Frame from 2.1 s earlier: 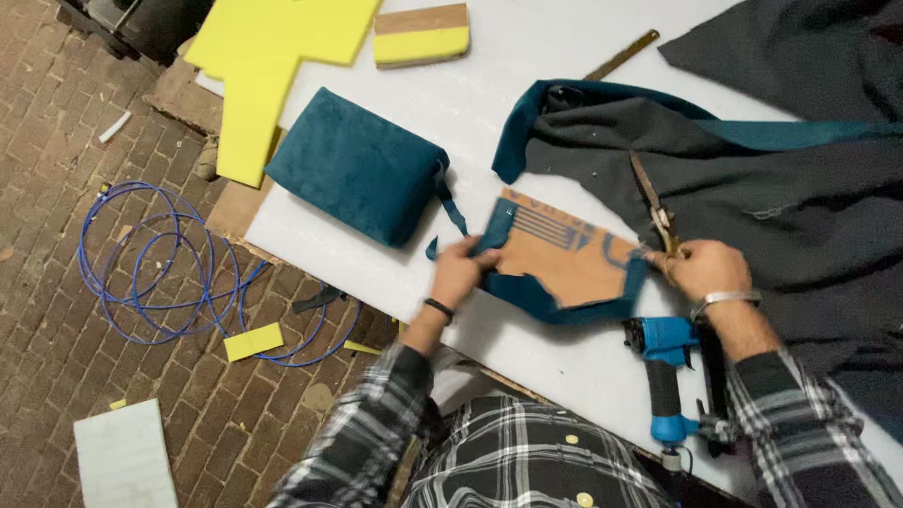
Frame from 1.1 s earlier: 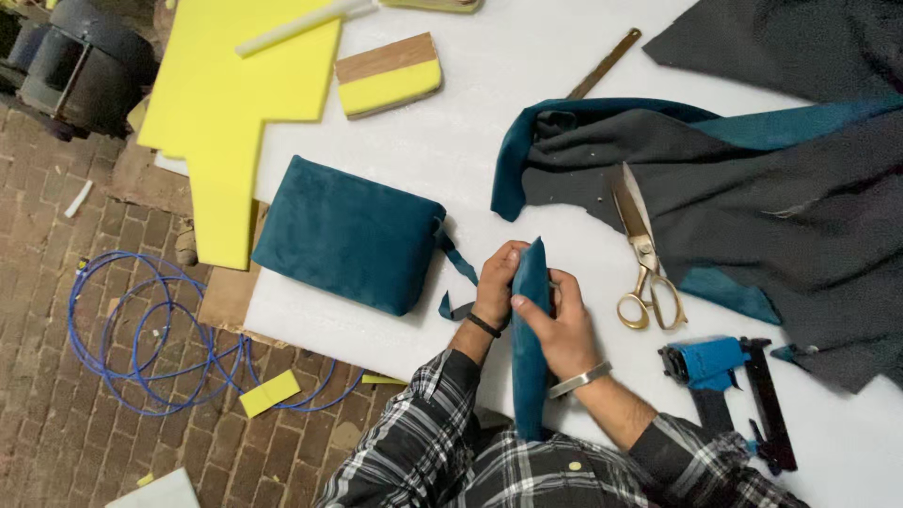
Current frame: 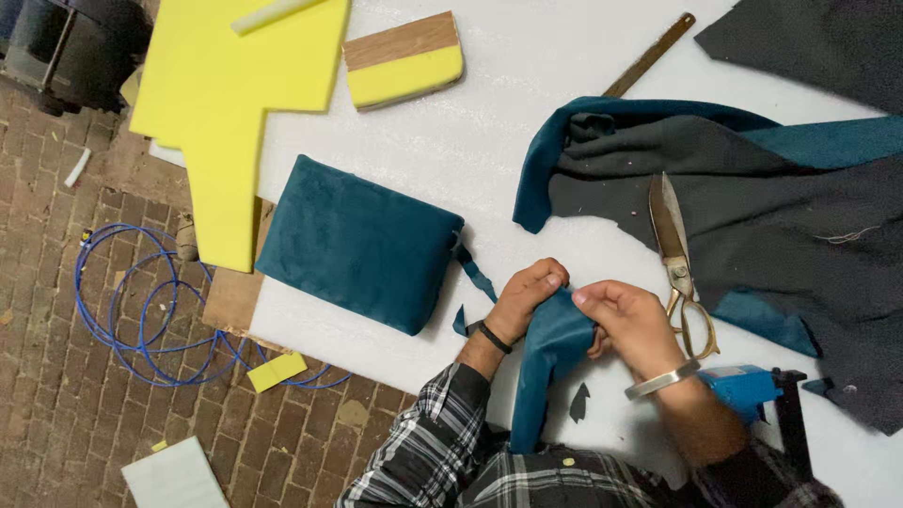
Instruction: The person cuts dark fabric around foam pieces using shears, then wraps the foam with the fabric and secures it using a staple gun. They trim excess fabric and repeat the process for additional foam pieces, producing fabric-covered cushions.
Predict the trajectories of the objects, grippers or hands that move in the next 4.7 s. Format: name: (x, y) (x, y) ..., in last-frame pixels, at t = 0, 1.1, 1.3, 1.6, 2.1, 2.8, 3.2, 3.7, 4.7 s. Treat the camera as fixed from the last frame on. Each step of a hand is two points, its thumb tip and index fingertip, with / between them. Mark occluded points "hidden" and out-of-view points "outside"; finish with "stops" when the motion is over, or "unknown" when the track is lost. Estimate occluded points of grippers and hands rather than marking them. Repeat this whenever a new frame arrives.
shaped panel covered in teal velvet: (542, 361) (539, 364) (532, 360) (488, 360) (485, 349) (531, 367) (533, 366) (538, 364) (521, 348)
blue pneumatic staple gun: (748, 398) (748, 398) (748, 398) (748, 398) (748, 398) (738, 403) (626, 388) (661, 406) (615, 386)
left hand: (556, 278)/(565, 287) (561, 286)/(561, 288) (556, 288)/(556, 287) (511, 279)/(519, 272) (505, 283)/(486, 285) (567, 328)/(547, 289) (573, 331)/(556, 302) (576, 338)/(556, 298) (563, 290)/(542, 255)
right hand: (578, 295)/(571, 301) (572, 291)/(560, 302) (563, 297)/(555, 300) (519, 287)/(510, 291) (561, 319)/(553, 326) (700, 406)/(743, 393) (602, 412)/(606, 404) (626, 420)/(627, 385) (586, 406)/(624, 358)

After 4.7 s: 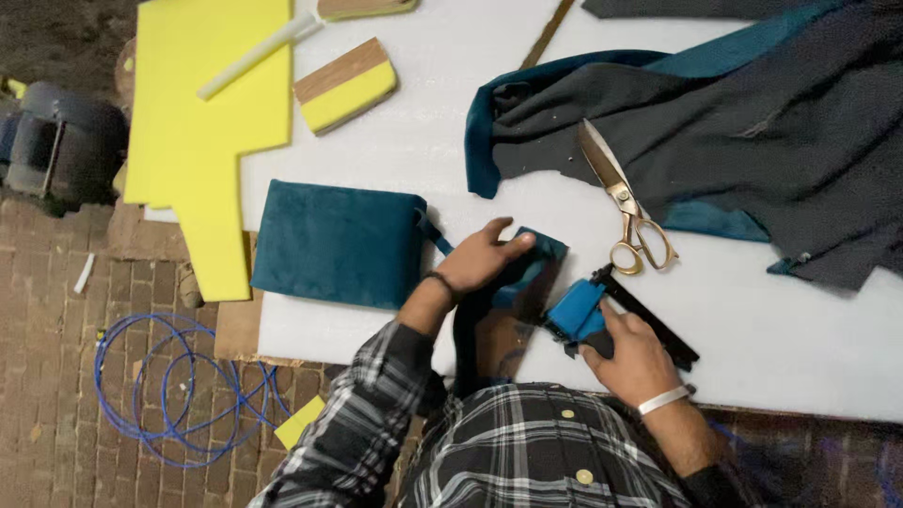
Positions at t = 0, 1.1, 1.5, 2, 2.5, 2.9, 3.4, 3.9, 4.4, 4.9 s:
blue pneumatic staple gun: (604, 322) (618, 319) (608, 316) (559, 313) (593, 301) (613, 306) (613, 306) (600, 309) (568, 264) (555, 281)
left hand: (528, 241)/(507, 222) (510, 288)/(505, 256) (506, 294)/(505, 251) (500, 297)/(497, 262) (499, 297)/(486, 256) (497, 296)/(486, 247) (506, 252)/(512, 250) (509, 274)/(509, 244) (515, 271)/(512, 240) (502, 281)/(503, 269)
right hand: (582, 348)/(605, 295) (523, 298)/(515, 303) (595, 350)/(618, 301) (550, 341)/(555, 327) (583, 324)/(609, 272) (516, 254)/(515, 269) (510, 257)/(510, 269) (584, 342)/(623, 288) (570, 289)/(569, 280) (554, 308)/(555, 298)

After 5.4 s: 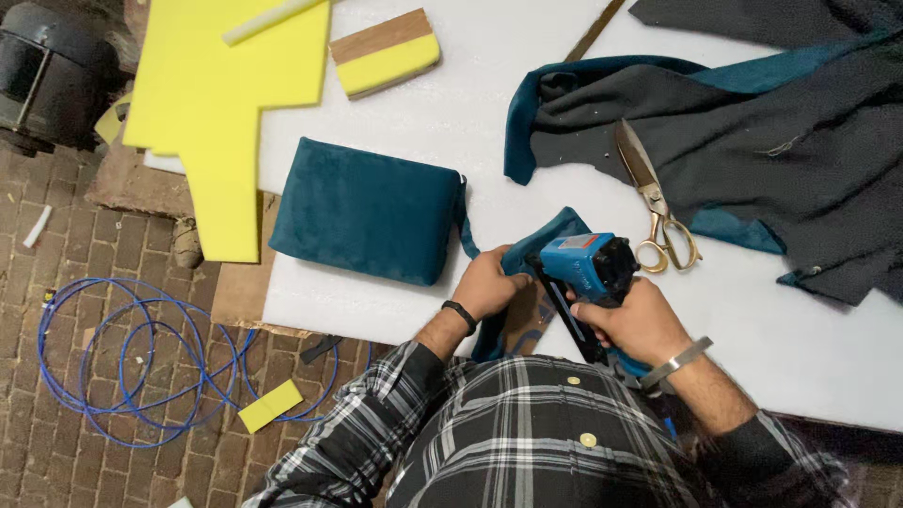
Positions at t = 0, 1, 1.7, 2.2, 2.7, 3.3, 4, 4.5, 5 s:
shaped panel covered in teal velvet: (525, 285) (566, 237) (603, 263) (592, 256) (608, 248) (620, 240) (622, 232) (622, 240) (632, 239)
brass-handled shears: (653, 199) (653, 199) (637, 194) (640, 191) (659, 195) (716, 191) (700, 265) (676, 264) (673, 271)
blue pneumatic staple gun: (588, 282) (710, 333) stops
left hand: (526, 279)/(521, 257) (521, 259)/(507, 233) (561, 296)/(586, 260) (557, 291)/(562, 285) (591, 279)/(603, 268) (614, 267)/(617, 260) (619, 260)/(621, 255) (626, 255)/(619, 244) (632, 251)/(622, 241)
right hand: (574, 312)/(574, 303) (611, 275)/(605, 241) (654, 222)/(647, 205) (651, 241)/(651, 200) (677, 240)/(678, 205) (728, 231)/(759, 210) (734, 306)/(746, 257) (724, 290)/(737, 262) (705, 317)/(719, 275)

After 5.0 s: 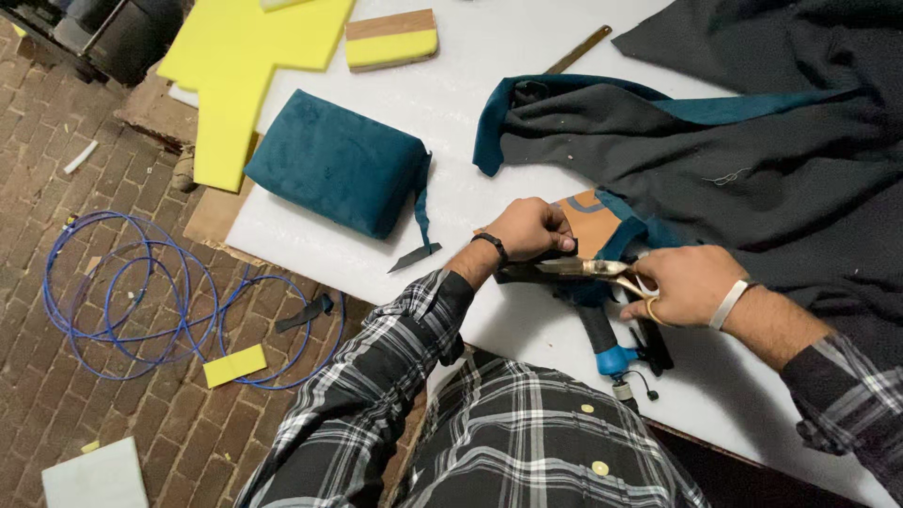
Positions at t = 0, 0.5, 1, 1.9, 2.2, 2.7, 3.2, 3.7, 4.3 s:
shaped panel covered in teal velvet: (576, 240) (576, 238) (578, 237) (572, 239) (578, 234) (570, 215) (570, 215) (570, 215) (534, 190)
brass-handled shears: (600, 268) (594, 270) (613, 293) (577, 311) (570, 321) (707, 285) (701, 264) (694, 259) (709, 263)
narrow teal and grey fabric offcut: hidden hidden hidden hidden (555, 258) (473, 227) stops
left hand: (571, 249)/(567, 240) (569, 238)/(565, 231) (521, 271)/(529, 260) (535, 276)/(546, 271) (542, 254)/(547, 242) (520, 342)/(586, 339) unknown
right hand: (623, 317)/(647, 285) (622, 303)/(641, 283) (643, 341)/(674, 319) (580, 361)/(617, 339) (568, 364)/(596, 371) (671, 306)/(677, 334) (673, 299)/(691, 314) (671, 306)/(698, 287) (576, 226)/(597, 200)

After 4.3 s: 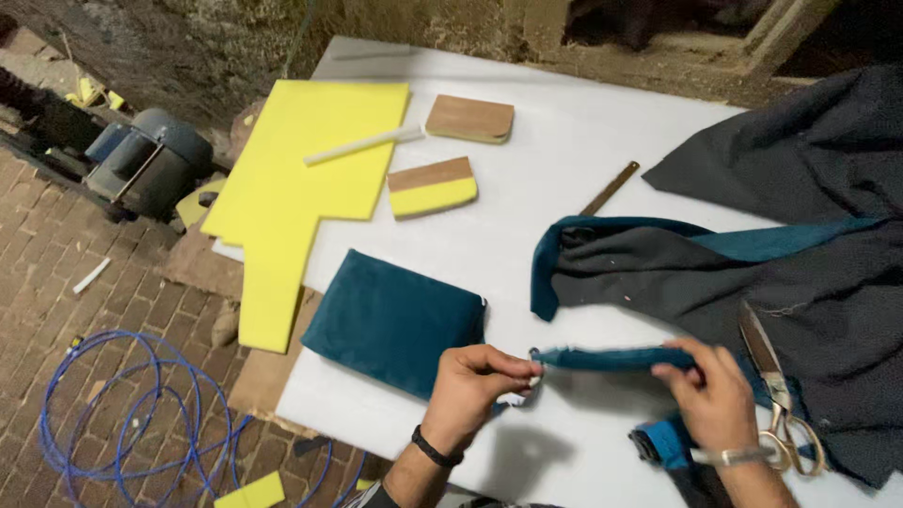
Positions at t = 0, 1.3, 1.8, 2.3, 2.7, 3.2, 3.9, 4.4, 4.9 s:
shaped panel covered in teal velvet: (615, 358) (456, 243) stops
brass-handled shears: (776, 391) (776, 391) (776, 391) (763, 385) (831, 501) outside (748, 328) (745, 333) (759, 349)
blue pneumatic staple gun: (674, 454) (749, 490) (820, 483) (814, 492) stops
wooden block with yellow foam strip: (432, 188) (415, 146) (587, 392) (596, 399) stops
large teal fabric with dark grey backing: (776, 289) (776, 289) (776, 289) (814, 314) (818, 345) (802, 311) (782, 284) (768, 300) (760, 298)
left hand: (526, 364)/(529, 355) (395, 167)/(382, 155) (546, 382)/(539, 377) (591, 254)/(593, 224) (527, 222)/(526, 209) (487, 230)/(462, 194) (403, 167)/(379, 147) (514, 306)/(527, 296) (566, 432)/(542, 389)
right hand: (647, 372)/(663, 343) outside/(759, 495) (815, 490)/(829, 460) (774, 421)/(769, 372) outside outside/(860, 501) (722, 331)/(725, 322) (725, 340)/(741, 328) (612, 392)/(636, 370)

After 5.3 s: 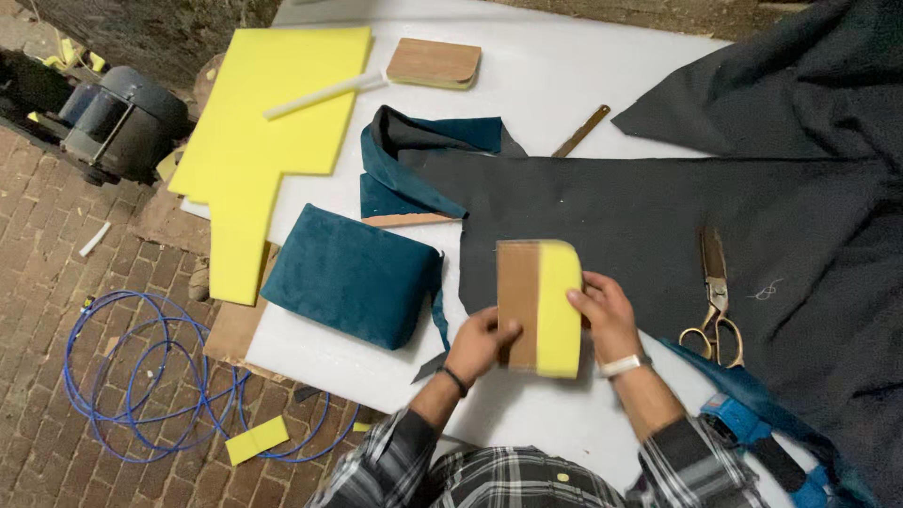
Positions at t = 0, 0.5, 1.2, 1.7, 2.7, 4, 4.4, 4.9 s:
wooden block with yellow foam strip: (539, 308) (519, 226) (518, 224) (546, 189) hidden (538, 208) (512, 235) (516, 233)
large teal fabric with dark grey backing: (720, 247) (720, 247) (720, 247) (732, 245) (752, 272) (739, 241) (722, 243) (718, 251)
left hand: (517, 324)/(517, 322) (495, 256)/(484, 235) (493, 280)/(470, 241) (551, 248)/(548, 220) (615, 285)/(617, 229) (431, 154)/(433, 163) (391, 172)/(387, 186) (375, 185)/(347, 172)
right hand: (569, 298)/(577, 281) (541, 245)/(551, 238) (533, 281)/(554, 232) (559, 255)/(569, 235) (630, 269)/(627, 270) (562, 290)/(552, 261) (537, 271)/(559, 251) (532, 253)/(547, 242)

